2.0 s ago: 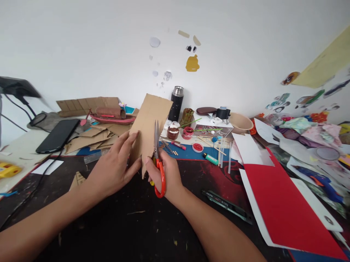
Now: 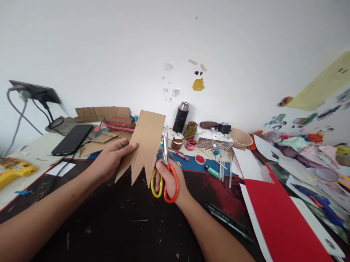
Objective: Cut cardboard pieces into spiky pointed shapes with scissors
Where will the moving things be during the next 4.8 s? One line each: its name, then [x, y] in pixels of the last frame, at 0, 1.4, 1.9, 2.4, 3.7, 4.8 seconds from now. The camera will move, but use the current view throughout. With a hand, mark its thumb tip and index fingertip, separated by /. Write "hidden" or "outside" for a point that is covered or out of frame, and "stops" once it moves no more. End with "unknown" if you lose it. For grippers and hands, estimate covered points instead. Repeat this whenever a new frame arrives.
brown cardboard piece with spikes: [145, 143] [145, 162] [131, 170] [138, 150] [141, 142] [139, 141]
scissors with red and yellow handles: [165, 166] [178, 157] [173, 160] [177, 158] [164, 170] [151, 176]
right hand: [155, 161]/[157, 168] [177, 147]/[170, 161] [165, 154]/[165, 161] [173, 150]/[171, 159] [171, 155]/[148, 176] [152, 168]/[138, 177]

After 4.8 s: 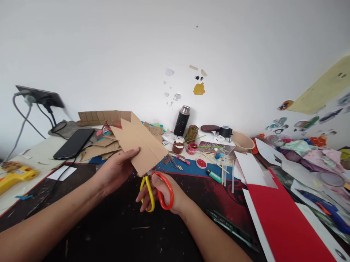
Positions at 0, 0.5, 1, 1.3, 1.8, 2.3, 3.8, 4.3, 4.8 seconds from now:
brown cardboard piece with spikes: [140, 145] [122, 131] [118, 130] [119, 128] [123, 129] stops
scissors with red and yellow handles: [153, 181] [156, 177] [154, 177] [152, 178] [150, 183] [149, 186] [149, 187] stops
left hand: [144, 149]/[145, 149] [131, 136]/[128, 138] [127, 134]/[120, 143] [128, 134]/[120, 143] [131, 137]/[124, 145] [133, 142]/[124, 151] stops
right hand: [154, 173]/[139, 181] [155, 168]/[141, 178] [149, 173]/[140, 180] [145, 177]/[140, 182] [140, 183]/[138, 185] [134, 187]/[137, 187] [132, 190]/[135, 188] [131, 190]/[136, 189] [130, 193]/[135, 189]

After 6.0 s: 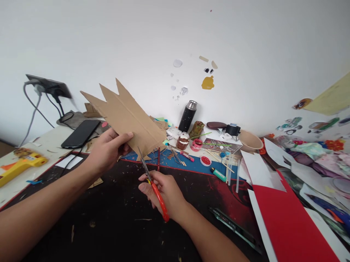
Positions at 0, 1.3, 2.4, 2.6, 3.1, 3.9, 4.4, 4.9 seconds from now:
left hand: [136, 135]/[127, 141] [130, 124]/[120, 134] [127, 124]/[119, 135] [128, 124]/[119, 135] [129, 124]/[120, 134] [126, 123]/[118, 132] [127, 125]/[120, 134] [129, 126]/[122, 136]
right hand: [133, 186]/[138, 182] [135, 184]/[141, 186] [144, 182]/[145, 188] [145, 182]/[145, 189] [147, 181]/[148, 189] [130, 195]/[140, 184] [137, 185]/[144, 186] [141, 183]/[149, 189]

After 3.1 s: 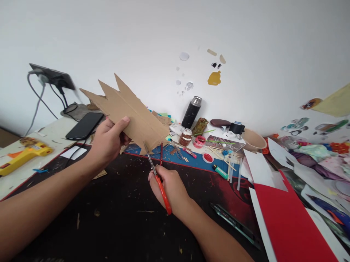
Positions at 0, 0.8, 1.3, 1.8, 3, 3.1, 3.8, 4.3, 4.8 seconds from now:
right hand: [150, 174]/[151, 183] [134, 187]/[143, 178] [140, 178]/[147, 180] [145, 176]/[152, 183] [149, 175]/[154, 183] [150, 175]/[154, 183] [136, 183]/[145, 179] [132, 191]/[141, 174] [138, 179]/[144, 177]

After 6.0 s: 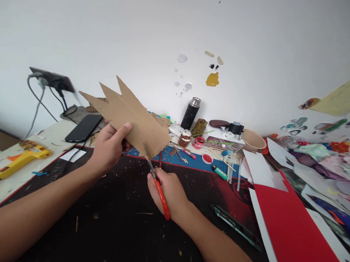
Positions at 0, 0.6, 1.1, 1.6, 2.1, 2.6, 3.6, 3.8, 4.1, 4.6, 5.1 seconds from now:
right hand: [147, 177]/[153, 186] [139, 180]/[145, 183] [136, 181]/[142, 177] [133, 185]/[141, 176] [133, 185]/[142, 176] [133, 185]/[142, 176] [130, 194]/[139, 176] [132, 187]/[141, 177] [133, 185]/[141, 178] [141, 177]/[147, 182] [146, 176]/[152, 186]

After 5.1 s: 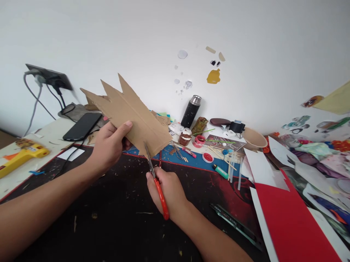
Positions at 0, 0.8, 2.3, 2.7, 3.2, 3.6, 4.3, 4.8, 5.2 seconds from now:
brown cardboard piece with spikes: [133, 119] [131, 115] [132, 115] [133, 118] [132, 118] [132, 117] [130, 115] [131, 117] [129, 114]
right hand: [146, 175]/[151, 185] [130, 190]/[143, 180] [136, 182]/[145, 185] [139, 179]/[146, 183] [143, 177]/[149, 186] [130, 186]/[142, 184] [124, 204]/[137, 177] [128, 189]/[140, 177] [131, 185]/[141, 176]

